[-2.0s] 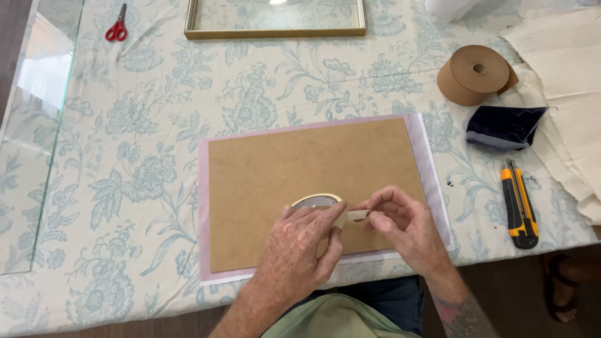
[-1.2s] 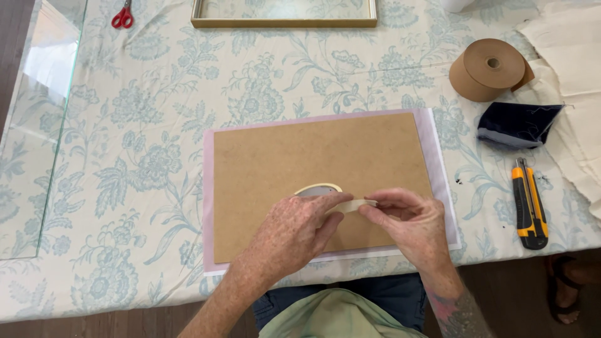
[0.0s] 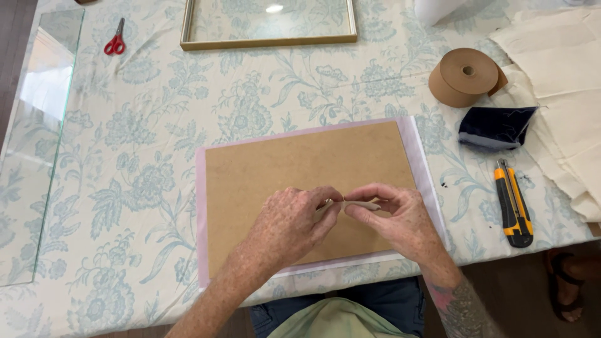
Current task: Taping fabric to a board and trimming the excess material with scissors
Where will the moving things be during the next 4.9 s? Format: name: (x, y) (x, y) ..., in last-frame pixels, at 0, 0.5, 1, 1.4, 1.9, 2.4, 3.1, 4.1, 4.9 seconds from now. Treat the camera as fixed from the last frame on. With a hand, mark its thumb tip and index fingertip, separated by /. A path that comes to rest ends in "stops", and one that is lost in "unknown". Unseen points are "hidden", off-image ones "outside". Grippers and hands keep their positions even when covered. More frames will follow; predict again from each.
cream masking tape roll: (325, 204) (292, 143) (244, 88) (208, 93) (218, 104) stops
short masking tape strip: (361, 204) (338, 144) (330, 104) (324, 115) (315, 115) (304, 117) (302, 121) (303, 128) (304, 128)
left hand: (337, 207)/(336, 208) (306, 147)/(304, 143) (255, 93)/(257, 86) (257, 113)/(252, 86) (303, 113)/(300, 120) (296, 119)/(295, 117) (286, 142)/(286, 144) (297, 143)/(294, 142) (295, 142)/(294, 140)
right hand: (345, 211)/(345, 197) (307, 150)/(308, 138) (297, 102)/(296, 93) (326, 111)/(325, 96) (320, 114)/(316, 109) (312, 114)/(308, 110) (314, 123)/(312, 118) (314, 129)/(312, 124) (313, 129)/(313, 126)

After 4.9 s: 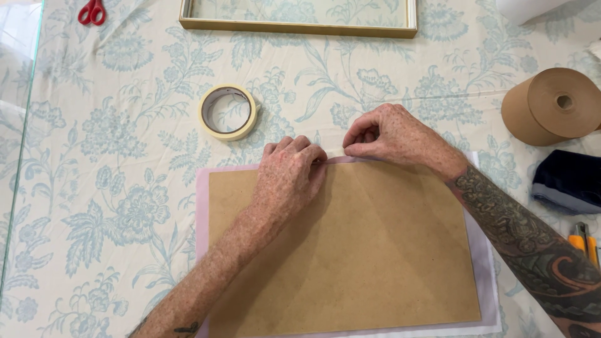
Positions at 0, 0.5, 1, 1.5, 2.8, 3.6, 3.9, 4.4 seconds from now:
short masking tape strip: (335, 151) (334, 150) (334, 150) (335, 150) (340, 149) (344, 159) (344, 164) (344, 167)
left hand: (323, 166)/(321, 163) (324, 168)/(320, 159) (322, 166)/(326, 162) (323, 174)/(331, 165) (327, 160)/(328, 151) (336, 164)/(335, 158) (334, 164)/(335, 160) (334, 169)/(337, 165)
right hand: (348, 157)/(348, 151) (346, 154)/(347, 150) (347, 154)/(349, 150) (347, 155)/(349, 150) (351, 154)/(349, 145) (348, 164)/(348, 159) (352, 164)/(351, 160) (353, 166)/(353, 164)

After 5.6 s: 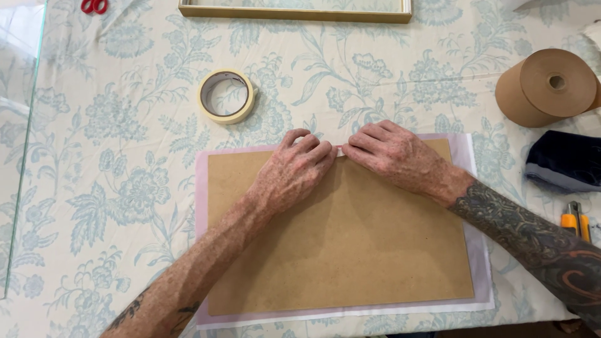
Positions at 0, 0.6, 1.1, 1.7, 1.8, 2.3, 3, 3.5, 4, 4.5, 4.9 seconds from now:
cream masking tape roll: (225, 96) (225, 96) (225, 96) (225, 96) (225, 96) (228, 95) (271, 141) (303, 175) (334, 167) (303, 109) (286, 75)
short masking tape strip: hidden hidden hidden hidden hidden hidden hidden (342, 150) (371, 152) (388, 173) (501, 223)
left hand: (326, 155)/(325, 158) (330, 176)/(327, 158) (342, 181)/(339, 155) (339, 181)/(325, 161) (346, 186)/(335, 150) (231, 129)/(234, 93) (289, 169)/(292, 146) (314, 173)/(326, 152) (345, 157)/(337, 159) (358, 169)/(353, 177) (322, 77)/(315, 83)
right hand: (351, 153)/(349, 149) (365, 161)/(361, 157) (367, 168)/(355, 155) (368, 161)/(360, 153) (369, 164)/(347, 148) (388, 132)/(374, 120) (305, 134)/(305, 124) (363, 146)/(362, 136) (349, 166)/(395, 96) (363, 173)/(367, 164) (448, 204)/(468, 204)

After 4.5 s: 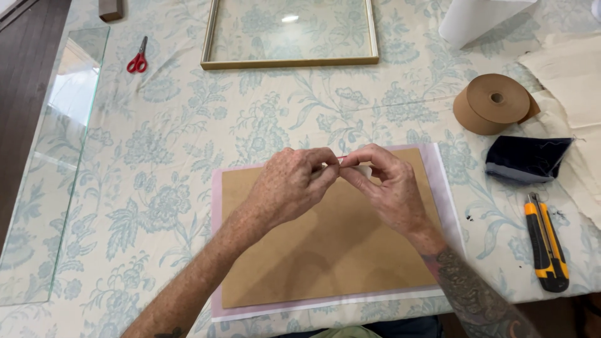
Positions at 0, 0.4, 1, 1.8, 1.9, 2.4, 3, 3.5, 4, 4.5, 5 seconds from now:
cream masking tape roll: (290, 125) (278, 105) (282, 158) stops
short masking tape strip: (359, 170) (441, 195) (413, 297) (349, 335) (347, 327) (348, 319) (356, 314) (346, 315) (345, 313) (342, 310) (342, 309)
pink fabric with white edge: (217, 211) (217, 211) (217, 211) (217, 211) (217, 211) (217, 211) (217, 211) (217, 211) (217, 211) (224, 239) (223, 238)
left hand: (335, 168)/(333, 177) (308, 107)/(303, 112) (336, 236)/(324, 243) (341, 335)/(338, 334) (340, 325)/(337, 325) (336, 328)/(344, 315) (342, 320)/(348, 314) (333, 321)/(331, 314) (323, 305)/(326, 302) (331, 296)/(324, 304) (330, 298)/(324, 304)
right hand: (339, 171)/(341, 163) (403, 187)/(415, 183) (412, 302)/(410, 298) (361, 336)/(360, 329) (363, 327)/(357, 323) (362, 327)/(352, 315) (368, 316)/(363, 313) (369, 320)/(357, 313) (368, 317)/(357, 311) (365, 313)/(352, 308) (368, 310)/(354, 305)

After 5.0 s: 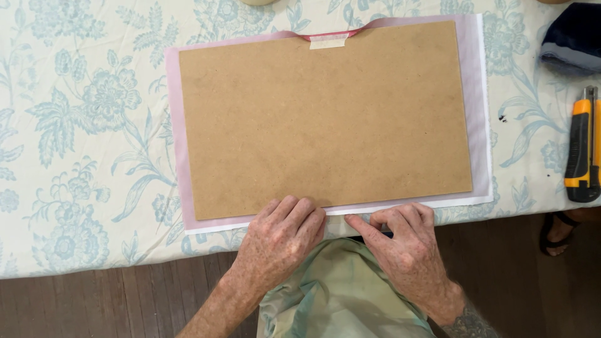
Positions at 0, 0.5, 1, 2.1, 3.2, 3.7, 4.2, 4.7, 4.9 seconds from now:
short masking tape strip: (335, 223) (336, 223) (336, 222) (356, 219) (354, 218) (349, 219) (349, 218) (347, 207) (347, 204)
left hand: (322, 211)/(315, 217) (318, 210)/(311, 223) (319, 210)/(312, 222) (343, 224)/(339, 216) (351, 235)/(346, 213) (346, 228)/(338, 215) (343, 214)/(332, 225) (339, 206)/(334, 208) (339, 205)/(332, 205)
right hand: (365, 223)/(350, 218) (363, 223)/(350, 217) (366, 221)/(350, 216) (380, 222)/(371, 214) (371, 220)/(356, 210) (366, 218)/(356, 214) (351, 221)/(357, 207) (355, 209)/(357, 201) (352, 209)/(358, 198)

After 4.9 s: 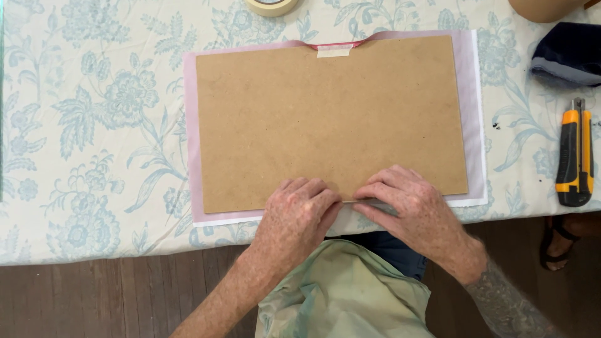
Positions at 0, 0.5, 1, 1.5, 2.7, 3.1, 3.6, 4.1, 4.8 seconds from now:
short masking tape strip: (348, 202) (348, 198) (345, 196) (344, 195) hidden hidden (344, 191) stops
left hand: (341, 203)/(334, 203) (339, 194)/(330, 198) (315, 199)/(326, 199) (318, 195)/(325, 196) (323, 196)/(331, 196) (325, 188)/(330, 193) (330, 182)/(324, 186) (337, 191)/(319, 182) (334, 188)/(318, 179)
right hand: (353, 206)/(359, 197) (354, 202)/(367, 198) (351, 198)/(367, 195) (349, 196)/(365, 190) (350, 191)/(365, 188) (349, 192)/(365, 187) (347, 198)/(368, 189) (355, 193)/(370, 182) (351, 191)/(370, 175)

